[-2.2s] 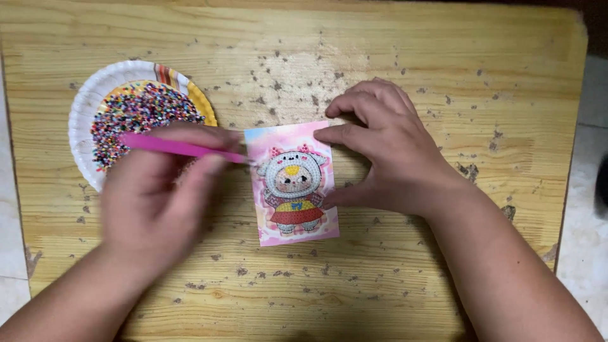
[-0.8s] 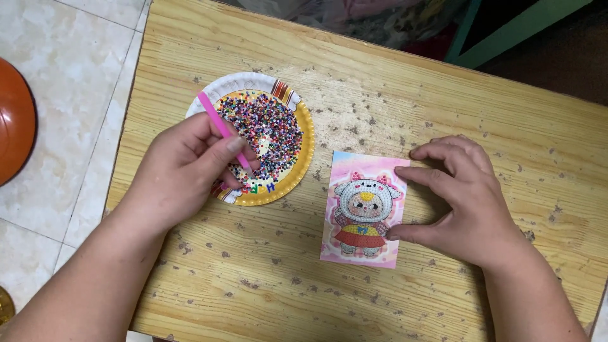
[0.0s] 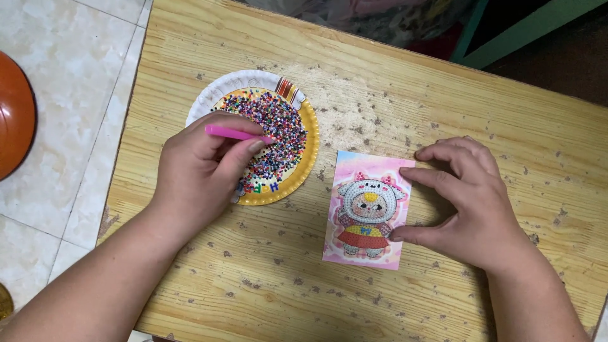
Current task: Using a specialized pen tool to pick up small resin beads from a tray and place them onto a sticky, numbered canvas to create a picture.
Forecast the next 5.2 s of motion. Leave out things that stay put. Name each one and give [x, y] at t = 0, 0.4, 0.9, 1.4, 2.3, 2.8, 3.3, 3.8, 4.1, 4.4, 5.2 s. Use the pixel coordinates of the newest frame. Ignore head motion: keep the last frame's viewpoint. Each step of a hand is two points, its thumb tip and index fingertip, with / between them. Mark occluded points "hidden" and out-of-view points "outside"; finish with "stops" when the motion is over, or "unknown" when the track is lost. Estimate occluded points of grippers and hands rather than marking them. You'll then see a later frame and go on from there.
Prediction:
pink diamond painting pen: [240, 135] [266, 143] [260, 145] [243, 130] [215, 120] [226, 134] [241, 138] [239, 137] [236, 135] [232, 132] [240, 137]
left hand: [261, 140]/[262, 135] [276, 161]/[266, 173] [266, 164]/[272, 148] [249, 148]/[258, 133] [226, 133]/[241, 123] [248, 139]/[251, 138] [262, 141]/[265, 138] [261, 141]/[261, 137] [254, 139]/[256, 131] [254, 136]/[255, 134] [261, 138]/[259, 138]

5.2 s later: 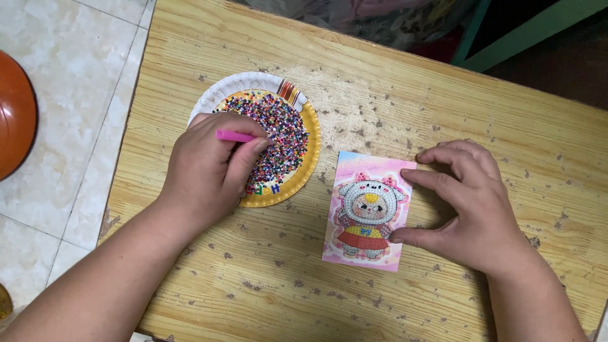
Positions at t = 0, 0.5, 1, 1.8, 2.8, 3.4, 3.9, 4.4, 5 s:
pink diamond painting pen: [242, 138] [245, 138] [245, 138] [251, 141] [185, 115] [235, 134] [249, 142] [245, 139] [235, 134]
left hand: [263, 140]/[261, 139] [267, 140]/[264, 139] [267, 140]/[266, 138] [271, 146]/[267, 142] [203, 109]/[206, 114] [257, 138]/[260, 136] [270, 146]/[269, 141] [267, 143]/[266, 139] [252, 138]/[253, 153]

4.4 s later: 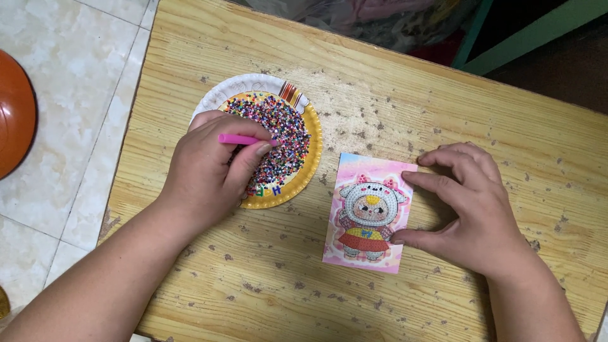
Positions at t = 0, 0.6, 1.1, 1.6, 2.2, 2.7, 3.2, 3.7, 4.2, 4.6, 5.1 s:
pink diamond painting pen: [246, 141] [237, 135] [282, 161] [251, 144] [256, 153] [269, 168] [226, 137] [253, 138] [238, 131] [220, 116] [218, 116]
left hand: [268, 145]/[267, 140] [254, 140]/[254, 155] [282, 177]/[295, 158] [256, 156]/[239, 172] [264, 166]/[268, 153] [273, 182]/[282, 166] [234, 147]/[232, 162] [258, 152]/[263, 135] [244, 144]/[230, 159] [228, 130]/[238, 116] [228, 130]/[240, 119]

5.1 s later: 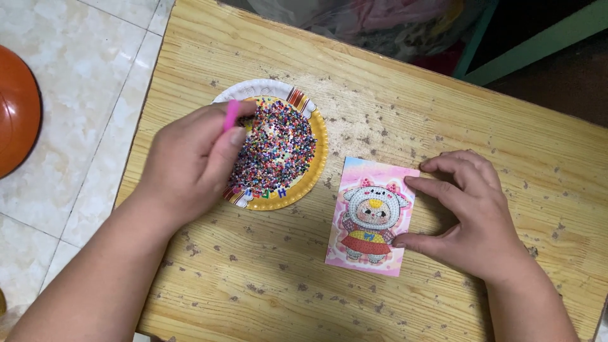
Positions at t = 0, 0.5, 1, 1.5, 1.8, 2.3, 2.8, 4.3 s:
pink diamond painting pen: [230, 119] [259, 141] [267, 167] [266, 158] [292, 148] [280, 162] [292, 177] [287, 222]
left hand: [239, 132]/[250, 122] [263, 155]/[270, 137] [275, 178]/[248, 190] [269, 171]/[274, 161] [295, 166]/[301, 138] [282, 170]/[253, 181] [292, 187]/[265, 186] [283, 230]/[273, 212]

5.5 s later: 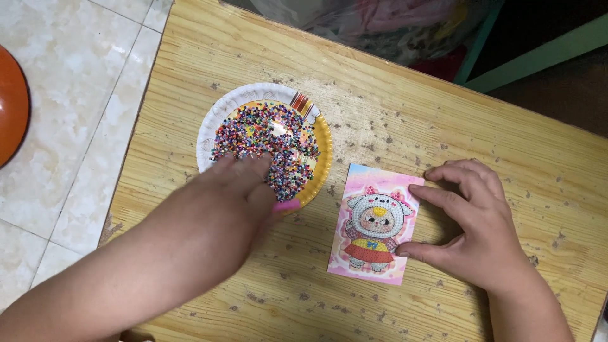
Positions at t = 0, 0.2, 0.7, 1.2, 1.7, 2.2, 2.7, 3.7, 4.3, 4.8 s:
pink diamond painting pen: [285, 205] [287, 201] [284, 167] [287, 152] [248, 102] [253, 105] [248, 106] [361, 218] stops
left hand: [268, 218]/[263, 200] [286, 212]/[266, 197] [289, 182]/[274, 161] [286, 169]/[267, 160] [266, 107]/[266, 101] [272, 108]/[270, 107] [269, 111]/[265, 106] [374, 225]/[379, 216] stops

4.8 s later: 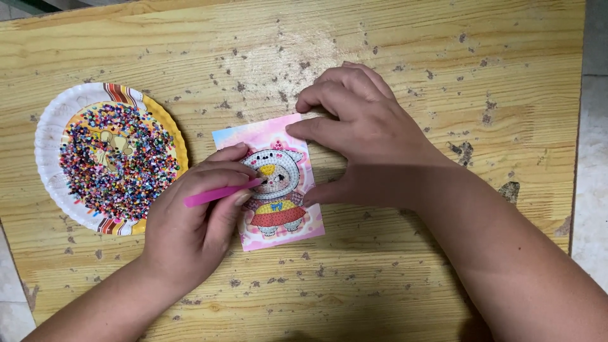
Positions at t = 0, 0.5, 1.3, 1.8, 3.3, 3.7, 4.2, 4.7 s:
pink diamond painting pen: [224, 192] [229, 196] [228, 195] [201, 188] outside outside [57, 126] [91, 170]
left hand: [245, 194]/[248, 179] [249, 198]/[255, 183] [249, 196]/[255, 184] [224, 189]/[233, 179] outside/[10, 144] outside [60, 145]/[92, 139] [89, 190]/[100, 186]
right hand: [299, 198]/[291, 131] [299, 201]/[291, 130] [302, 201]/[291, 132] [302, 201]/[290, 130] outside [326, 140]/[299, 79] [332, 208]/[278, 111] [327, 213]/[272, 130]

